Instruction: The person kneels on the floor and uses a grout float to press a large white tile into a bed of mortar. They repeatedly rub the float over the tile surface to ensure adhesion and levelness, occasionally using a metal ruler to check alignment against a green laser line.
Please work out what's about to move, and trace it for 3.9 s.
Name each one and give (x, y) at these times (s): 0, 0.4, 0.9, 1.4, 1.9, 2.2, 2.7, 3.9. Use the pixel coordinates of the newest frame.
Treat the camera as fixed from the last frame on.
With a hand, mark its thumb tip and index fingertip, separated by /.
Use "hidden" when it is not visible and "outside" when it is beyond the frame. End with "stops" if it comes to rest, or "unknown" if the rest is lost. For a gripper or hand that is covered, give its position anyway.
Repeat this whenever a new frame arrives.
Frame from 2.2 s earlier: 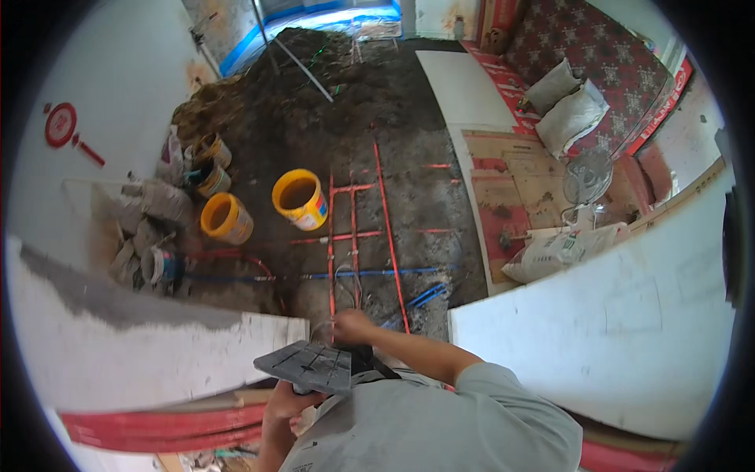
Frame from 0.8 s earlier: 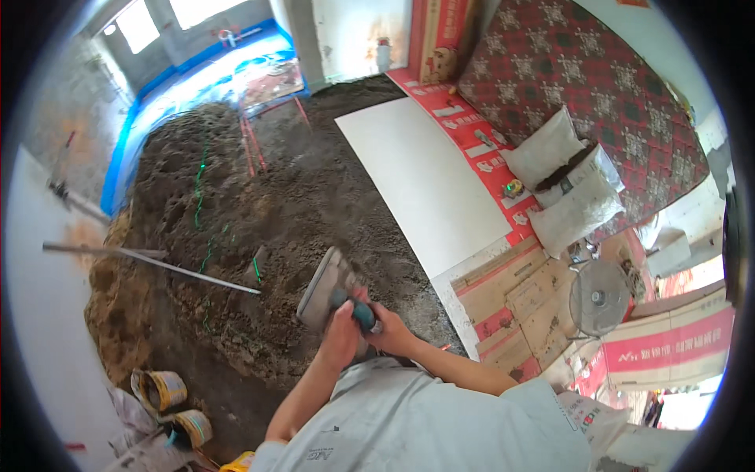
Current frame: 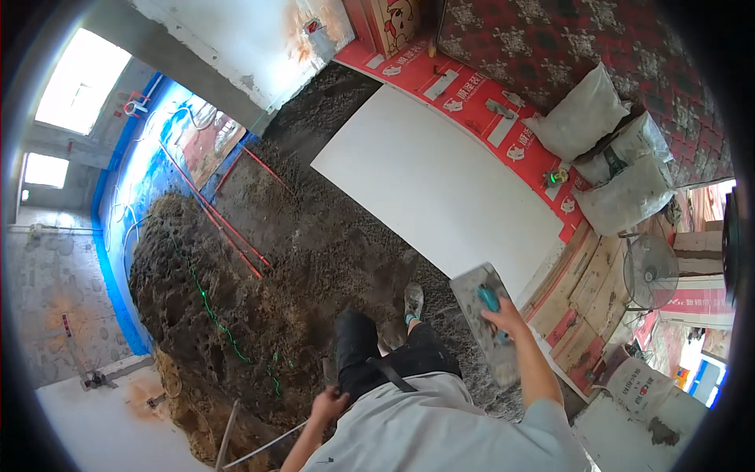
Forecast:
gray grout float with teal handle: (488, 321) (477, 298) (473, 256) (463, 206) (363, 183) (430, 154) (468, 254) (492, 207)
left hand: (346, 395)/(338, 391) (348, 246)/(345, 232) (415, 253)/(429, 246) (319, 163)/(316, 156) (334, 230)/(333, 223) (387, 196)/(388, 175) (401, 190)/(401, 165) (464, 204)/(465, 188)
right hand: (483, 312)/(490, 311) (471, 299)/(477, 301) (472, 252)/(477, 256) (457, 204)/(463, 205) (363, 178)/(363, 180) (438, 139)/(438, 143) (479, 251)/(478, 254) (493, 202)/(497, 204)

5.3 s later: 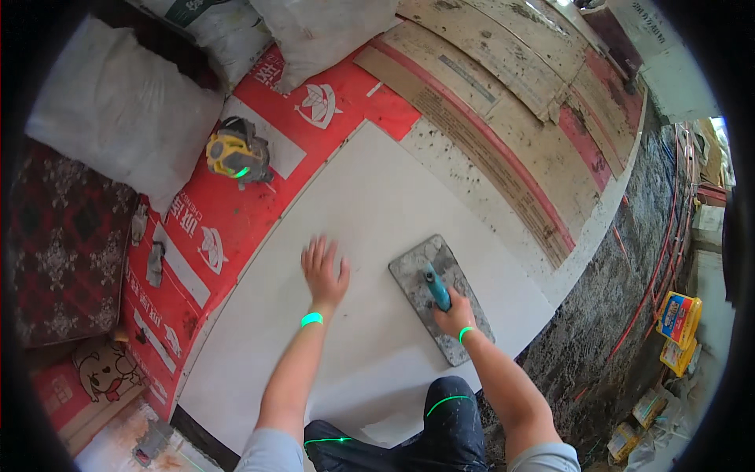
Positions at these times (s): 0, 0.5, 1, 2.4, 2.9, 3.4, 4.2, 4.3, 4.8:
gray grout float with teal handle: (439, 296) (436, 303) (441, 301) (398, 356) (386, 331) (418, 286) (266, 429) (248, 414) (240, 425)
left hand: (344, 261)/(335, 243) (347, 203)/(325, 182) (346, 202)/(327, 181) (309, 332)/(285, 320) (308, 322)/(287, 310) (293, 431)/(272, 430) (278, 440)/(271, 444) (277, 439)/(270, 442) unknown
right hand: (436, 303)/(444, 299) (432, 320)/(441, 313) (440, 318)/(449, 316) (391, 370)/(400, 360) (379, 334)/(389, 326) (410, 270)/(415, 272) (262, 430)/(261, 421) (247, 416)/(248, 411) (246, 431)/(243, 424)

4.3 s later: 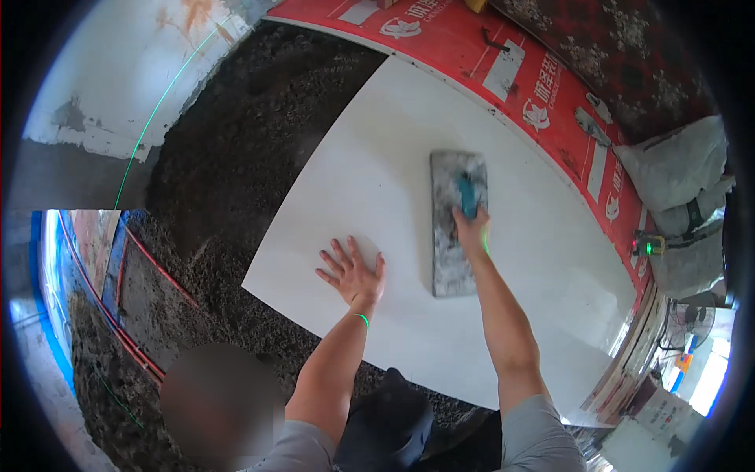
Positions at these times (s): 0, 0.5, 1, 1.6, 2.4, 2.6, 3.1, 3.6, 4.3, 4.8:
gray grout float with teal handle: (459, 222) (462, 217) (458, 231) (444, 176) (444, 166) (436, 224) (425, 218) (415, 149) (420, 187) (501, 372)
right hand: (460, 223)/(469, 224) (456, 228)/(465, 222) (458, 222)/(466, 227) (437, 192)/(445, 194) (442, 166)/(448, 176) (420, 219)/(435, 214) (418, 216)/(429, 217) (404, 159)/(416, 160) (405, 189)/(414, 187) (512, 365)/(506, 368)

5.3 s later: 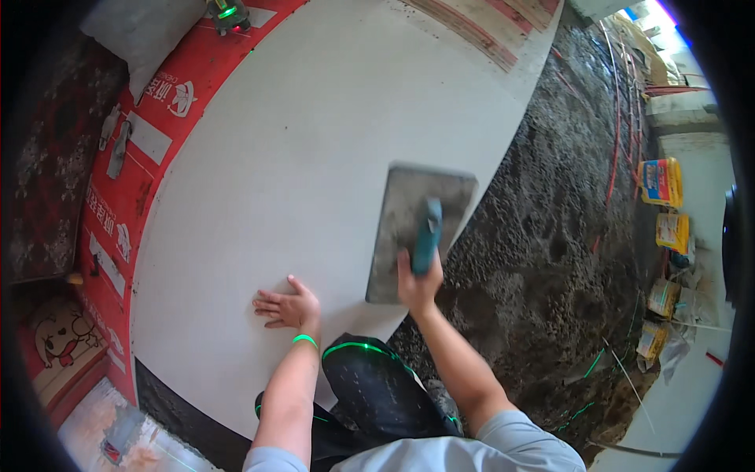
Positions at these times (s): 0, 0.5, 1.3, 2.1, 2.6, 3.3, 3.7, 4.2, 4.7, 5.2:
gray grout float with teal handle: (415, 231) (354, 218) (360, 174) (374, 152) (399, 132) (337, 98) (374, 119) (348, 203) (298, 276) (243, 242)
left hand: (293, 278)/(260, 293) (294, 278)/(261, 291) (291, 281)/(260, 288) (269, 91)/(246, 80) (268, 94)/(240, 85) (266, 98)/(240, 87) (264, 93)/(240, 82) (229, 297)/(206, 300) (233, 320)/(218, 334) (236, 312)/(220, 326)
right hand: (401, 246)/(410, 245) (344, 221)/(351, 213) (348, 180)/(352, 172) (373, 173)/(375, 157) (383, 152)/(391, 148) (337, 123)/(350, 123) (367, 128)/(375, 136) (347, 217)/(352, 217) (296, 299)/(303, 288) (252, 255)/(260, 253)

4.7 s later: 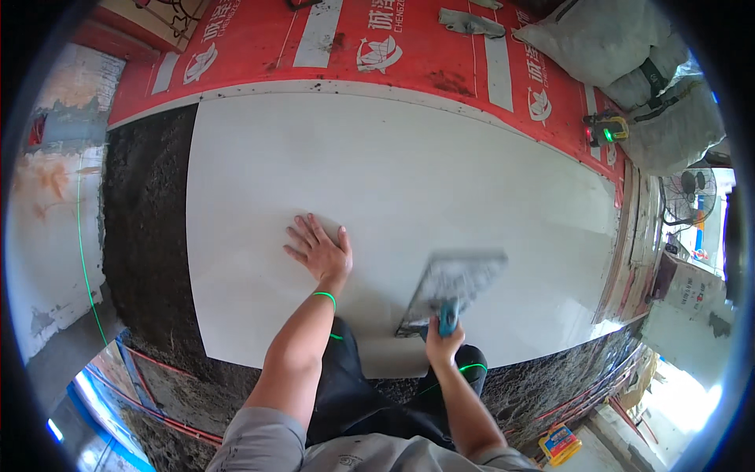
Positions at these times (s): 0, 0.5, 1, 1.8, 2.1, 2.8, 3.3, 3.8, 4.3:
gray grout float with teal handle: (449, 290) (435, 211) (284, 218) (291, 178) (267, 190) (268, 194) (273, 179) (330, 210) (233, 201)
left hand: (340, 229)/(306, 216) (355, 231)/(320, 214) (243, 278)/(214, 273) (252, 288)/(224, 281) unknown
right hand: (429, 298)/(437, 297) (429, 227)/(434, 234) (292, 244)/(311, 231) (293, 215)/(299, 212) (268, 209)/(281, 209) (265, 209)/(276, 203) (275, 200)/(285, 195) (326, 192)/(339, 184) (238, 223)/(251, 214)

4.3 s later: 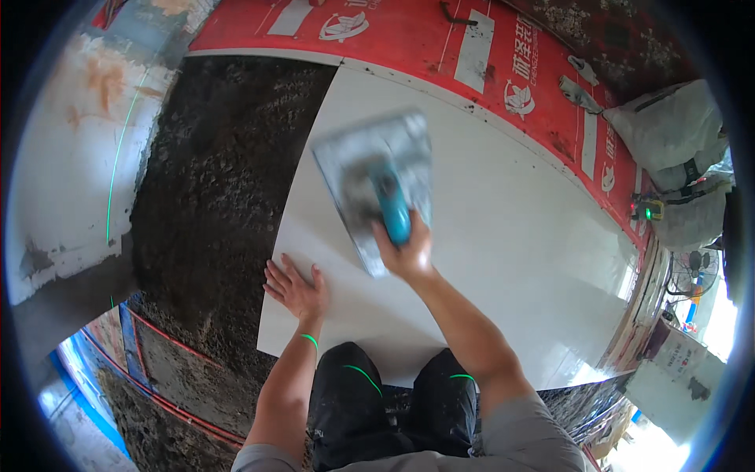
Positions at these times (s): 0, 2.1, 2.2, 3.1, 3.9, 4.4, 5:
gray grout float with teal handle: (377, 189) (543, 286) (546, 284) (553, 243) (531, 312) (542, 298) (558, 344)
left hand: (317, 266)/(283, 255) (530, 211)/(543, 180) (530, 211)/(543, 179) unknown
right hand: (379, 215)/(393, 210) (542, 286)/(540, 292) (545, 283)/(543, 289) (546, 251)/(547, 260) (531, 308)/(528, 314) (539, 296)/(539, 301) (563, 339)/(560, 341)

